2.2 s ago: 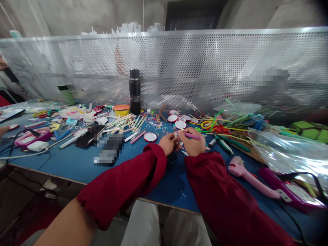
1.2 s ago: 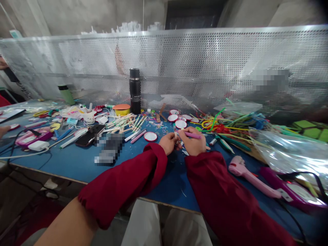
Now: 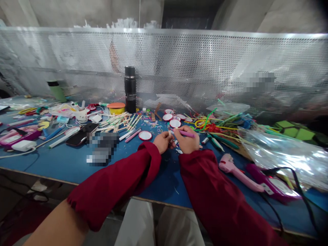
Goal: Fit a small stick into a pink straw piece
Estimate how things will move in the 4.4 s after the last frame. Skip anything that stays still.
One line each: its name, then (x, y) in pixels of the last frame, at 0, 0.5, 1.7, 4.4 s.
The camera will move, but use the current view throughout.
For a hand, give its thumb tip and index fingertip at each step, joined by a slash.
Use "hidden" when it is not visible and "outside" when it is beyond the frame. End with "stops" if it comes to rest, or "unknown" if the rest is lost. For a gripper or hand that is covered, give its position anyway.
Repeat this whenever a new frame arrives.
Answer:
left hand: (172, 136)/(174, 138) (172, 135)/(175, 138) (176, 134)/(171, 137) (143, 114)/(143, 106)

